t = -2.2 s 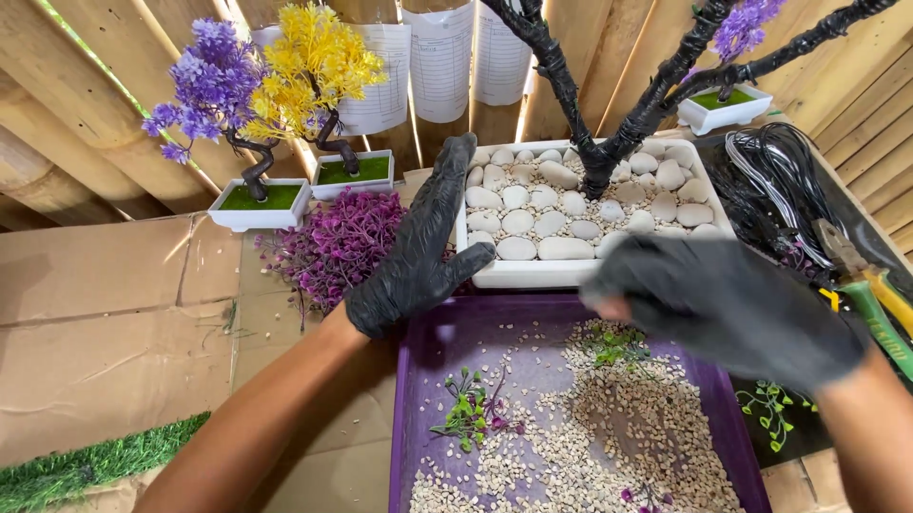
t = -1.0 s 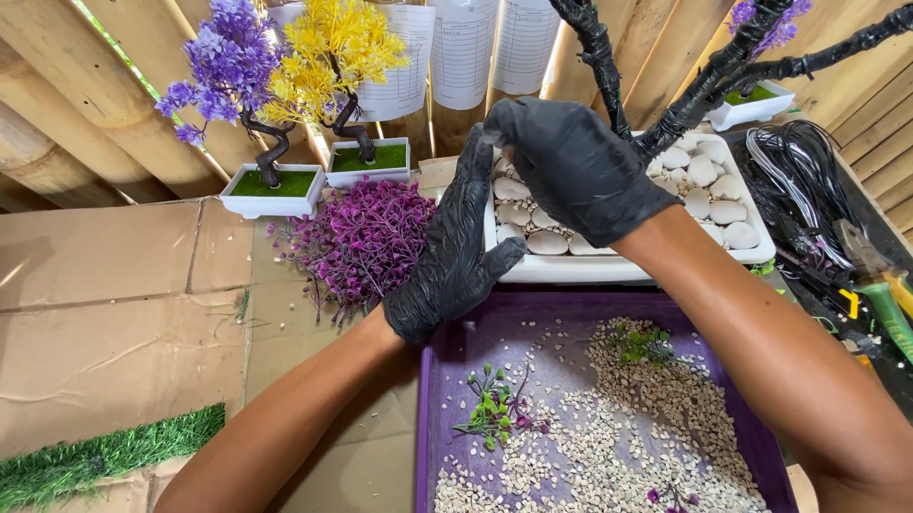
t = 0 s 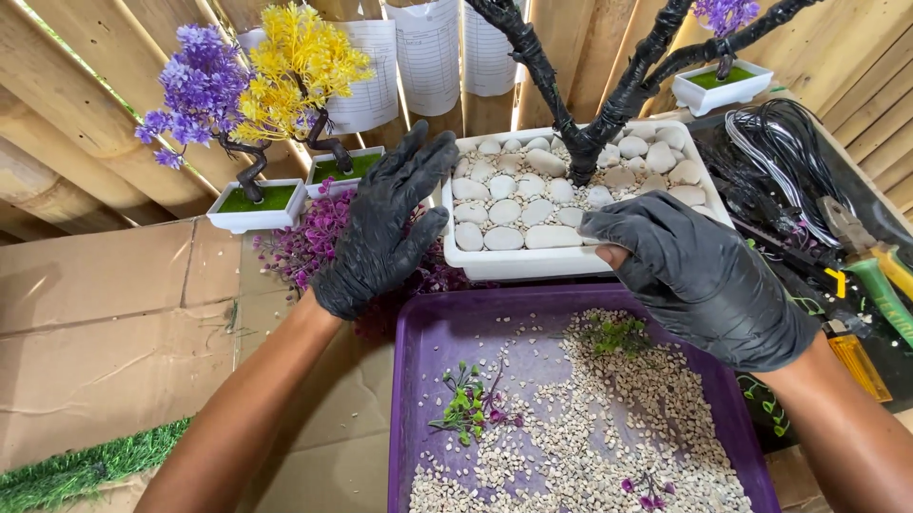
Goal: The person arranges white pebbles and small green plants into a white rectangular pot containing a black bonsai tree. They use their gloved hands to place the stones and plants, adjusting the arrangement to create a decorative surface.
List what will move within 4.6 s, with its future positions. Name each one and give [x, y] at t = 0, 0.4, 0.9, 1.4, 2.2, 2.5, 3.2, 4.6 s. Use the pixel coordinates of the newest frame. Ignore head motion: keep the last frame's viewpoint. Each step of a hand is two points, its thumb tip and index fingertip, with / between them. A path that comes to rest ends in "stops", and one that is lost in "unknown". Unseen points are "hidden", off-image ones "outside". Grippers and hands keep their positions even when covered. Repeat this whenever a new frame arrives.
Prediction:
left hand: [444, 211]/[456, 149] [479, 202]/[496, 147] [472, 210]/[487, 146] [458, 217]/[459, 156] [454, 229]/[425, 153] [453, 228]/[419, 147] [475, 207]/[445, 138] [458, 223]/[452, 153]
right hand: [605, 249]/[591, 223] [610, 261]/[599, 236] [648, 297]/[612, 268] [648, 386]/[618, 343] [532, 495]/[550, 482] [558, 456]/[563, 461] [450, 162]/[443, 145] [621, 315]/[588, 277]

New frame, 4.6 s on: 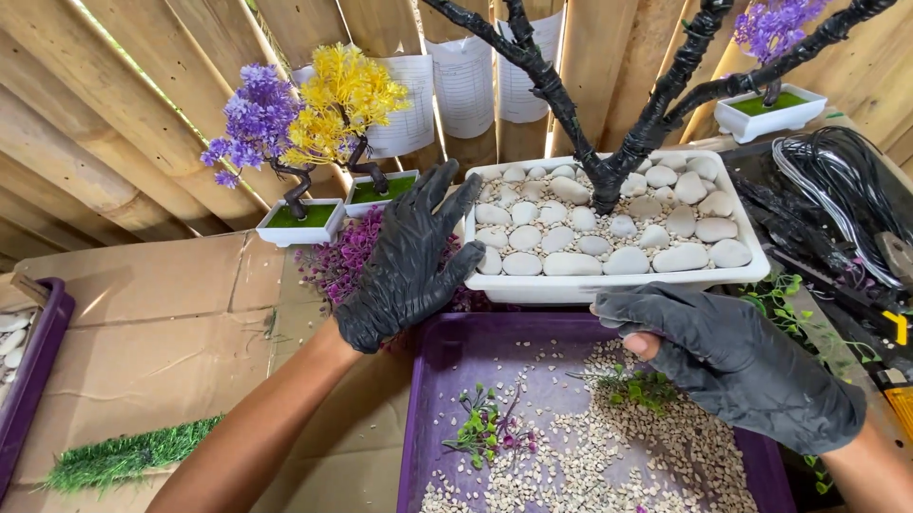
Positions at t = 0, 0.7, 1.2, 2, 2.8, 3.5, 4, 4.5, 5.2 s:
left hand: [479, 247]/[475, 180] [532, 258]/[523, 164] [567, 269]/[519, 169] [604, 269]/[560, 172] [619, 269]/[608, 172] [595, 272]/[584, 181] [586, 259]/[600, 182] [557, 267]/[563, 220] [498, 424]/[489, 427]
right hand: [638, 346]/[605, 306] [676, 410]/[623, 371] [700, 433]/[645, 393] [708, 414]/[654, 375] [655, 378]/[632, 350] [657, 393]/[632, 373] [633, 384]/[619, 361] [595, 407]/[585, 399] [591, 405]/[570, 395]

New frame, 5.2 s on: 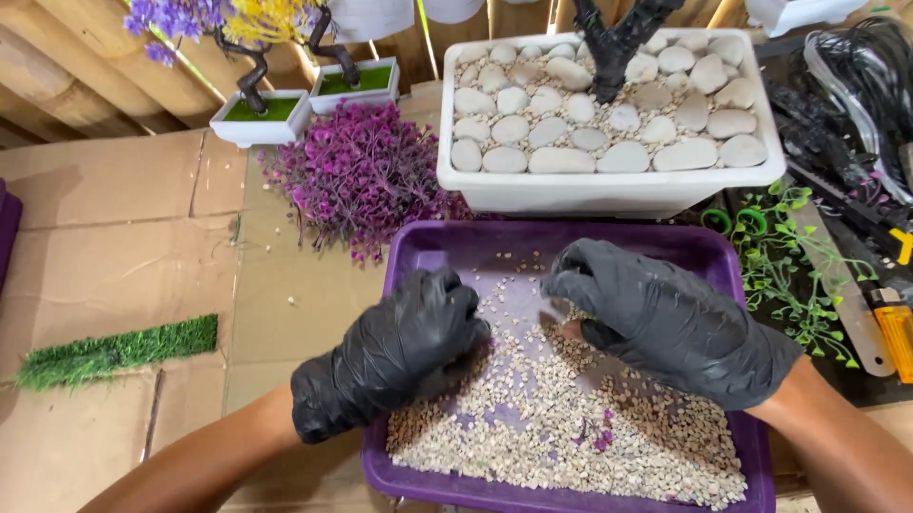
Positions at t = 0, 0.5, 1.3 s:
green and purple plastic sprig bunch: [472, 346] [440, 294] [443, 315]
left hand: [471, 331]/[461, 334] [408, 285]/[436, 249] [407, 292]/[415, 249]
right hand: [568, 313]/[547, 301] [549, 343]/[536, 326] [452, 480]/[438, 475]

